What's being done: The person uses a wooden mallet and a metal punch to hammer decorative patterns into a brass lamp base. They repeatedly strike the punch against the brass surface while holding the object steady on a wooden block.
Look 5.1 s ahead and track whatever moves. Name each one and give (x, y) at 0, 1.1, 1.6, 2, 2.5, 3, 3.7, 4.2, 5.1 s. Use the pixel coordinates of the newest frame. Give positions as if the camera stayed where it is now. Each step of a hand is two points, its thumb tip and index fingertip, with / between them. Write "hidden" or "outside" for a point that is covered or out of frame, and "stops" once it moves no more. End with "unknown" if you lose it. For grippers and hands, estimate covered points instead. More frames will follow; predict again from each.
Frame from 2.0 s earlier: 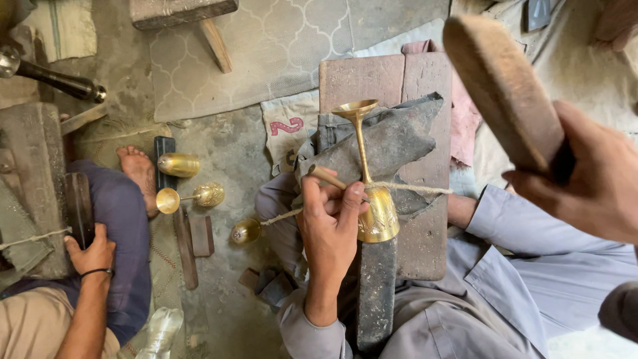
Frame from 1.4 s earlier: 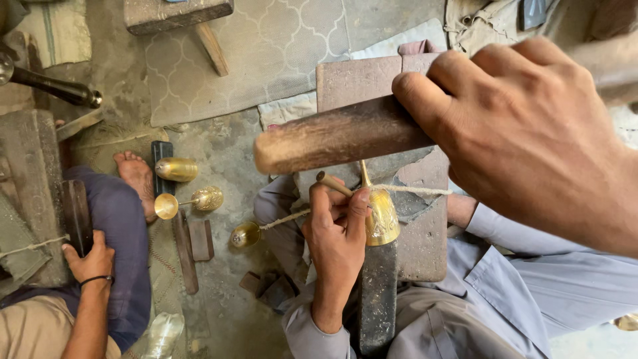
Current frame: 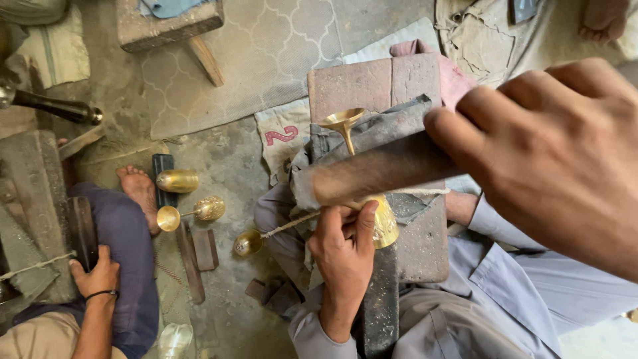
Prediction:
wooden mallet stick: (469, 148) (483, 151) (515, 168) (537, 155) (404, 165) (392, 168) (490, 140) (544, 195) (581, 139)
metal punch: (351, 203) (370, 201) (383, 199) (326, 220) (340, 229) (343, 230) (366, 213) (401, 219) (396, 217)
left hand: (373, 206)/(359, 213) (388, 210)/(371, 202) (388, 211)/(377, 194) (346, 222)/(326, 209) (359, 229)/(341, 224) (362, 230)/(348, 229) (384, 227)/(370, 212) (385, 226)/(404, 204) (382, 226)/(396, 201)
right hand: (456, 164)/(452, 114) (517, 158)/(494, 117) (560, 176)/(529, 141) (576, 170)/(548, 127) (378, 171)/(350, 144) (374, 176)/(355, 148) (532, 149)/(492, 111) (560, 197)/(541, 153) (560, 178)/(547, 142)

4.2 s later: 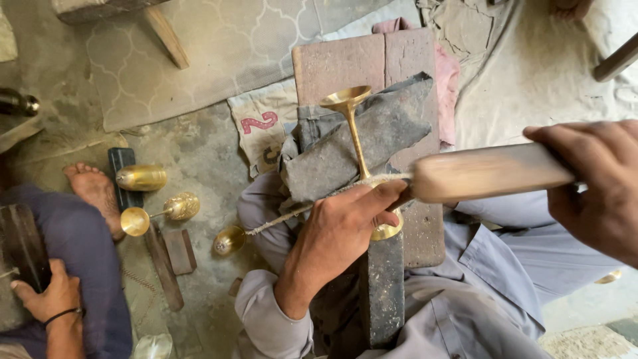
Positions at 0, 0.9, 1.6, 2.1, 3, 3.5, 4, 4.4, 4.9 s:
wooden mallet stick: (543, 166) (577, 107) (445, 123) (404, 122) (554, 117) (547, 168) (561, 130) (520, 136) (535, 130)
metal punch: (401, 198) (395, 197) (351, 196) (330, 212) (389, 195) (330, 185) (375, 160) (383, 168) (389, 170)
left hand: (382, 207)/(404, 183) (378, 207)/(396, 180) (366, 202)/(352, 190) (349, 213)/(343, 217) (372, 210)/(388, 183) (356, 191)/(342, 179) (392, 181)/(372, 148) (399, 184)/(380, 155) (394, 188)/(389, 156)
right hand: (557, 167)/(545, 122) (554, 148)/(544, 111) (457, 115)/(426, 86) (391, 137)/(359, 112) (506, 175)/(513, 134) (541, 184)/(541, 139) (562, 177)/(566, 100) (564, 157)/(532, 96) (551, 166)/(533, 106)

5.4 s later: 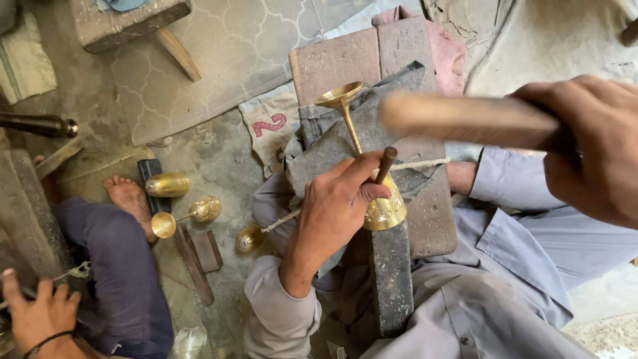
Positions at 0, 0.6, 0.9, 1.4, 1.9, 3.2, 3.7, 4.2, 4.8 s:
wooden mallet stick: (528, 126) (517, 126) (491, 136) (554, 143) (570, 134) (537, 142) (516, 162) (535, 140) (526, 146)
metal punch: (384, 169) (373, 174) (367, 180) (375, 163) (418, 167) (414, 168) (412, 175) (406, 168) (405, 170)
left hand: (386, 187)/(383, 158) (386, 187)/(376, 167) (383, 189)/(368, 176) (393, 181)/(380, 157) (419, 190)/(415, 157) (421, 190)/(412, 160) (420, 192)/(412, 163) (415, 190)/(408, 161) (416, 190)/(404, 163)
right hand: (553, 142)/(526, 90) (545, 148)/(519, 92) (524, 148)/(494, 98) (556, 177)/(562, 126) (532, 178)/(555, 146) (522, 174)/(540, 144) (524, 175)/(535, 141) (533, 161)/(536, 131) (521, 162)/(531, 127)

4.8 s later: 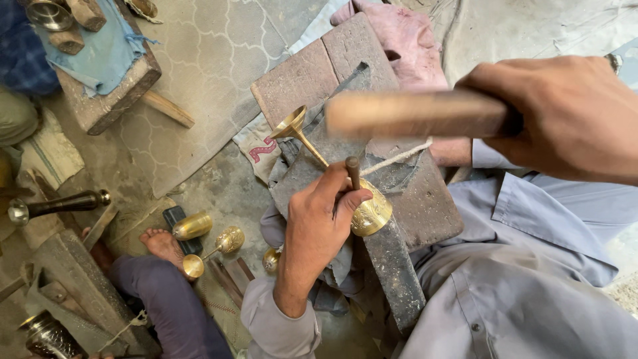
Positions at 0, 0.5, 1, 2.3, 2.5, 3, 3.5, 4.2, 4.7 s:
wooden mallet stick: (474, 114) (464, 116) (465, 117) (461, 104) (458, 110) (449, 108) (448, 114) (438, 100) (439, 87)
metal punch: (355, 177) (354, 178) (353, 178) (345, 178) (346, 179) (344, 179) (346, 180) (345, 177) (342, 186)
left hand: (371, 193)/(352, 170) (369, 191)/(350, 173) (371, 192)/(352, 179) (366, 190)/(350, 175) (368, 192)/(350, 179) (366, 191)/(348, 178) (369, 194)/(350, 180) (368, 191)/(350, 179) (360, 199)/(341, 186)
right hand: (473, 132)/(472, 91) (458, 147)/(478, 99) (452, 150)/(470, 99) (446, 148)/(459, 87) (444, 154)/(459, 97) (446, 150)/(447, 85) (452, 155)/(463, 95) (452, 153)/(459, 93) (451, 126)/(441, 75)

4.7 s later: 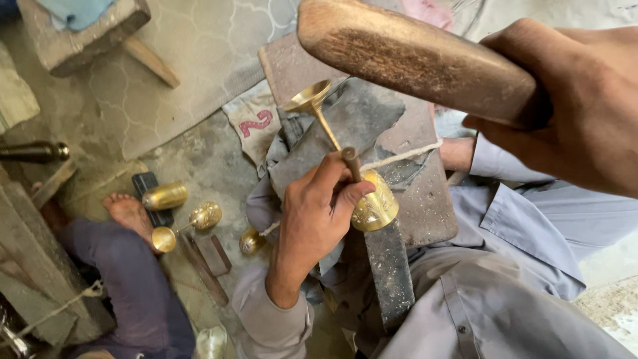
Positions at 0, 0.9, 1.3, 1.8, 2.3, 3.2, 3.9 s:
wooden mallet stick: (478, 82) (481, 84) (467, 86) (466, 81) (427, 78) (380, 110) (360, 113)
metal punch: (354, 169) (353, 161) (350, 162) (303, 179) (317, 188) (327, 187) (320, 191)
left hand: (371, 185)/(352, 168) (373, 182)/(349, 167) (371, 180)/(346, 167) (330, 181)/(310, 168) (342, 190)/(326, 184) (347, 193)/(332, 184) (337, 189)/(327, 188)
right hand: (480, 125)/(483, 69) (505, 96)/(473, 60) (511, 88)/(477, 51) (499, 85)/(469, 58) (487, 74)/(464, 54) (403, 87)/(364, 73) (409, 89)/(369, 72)

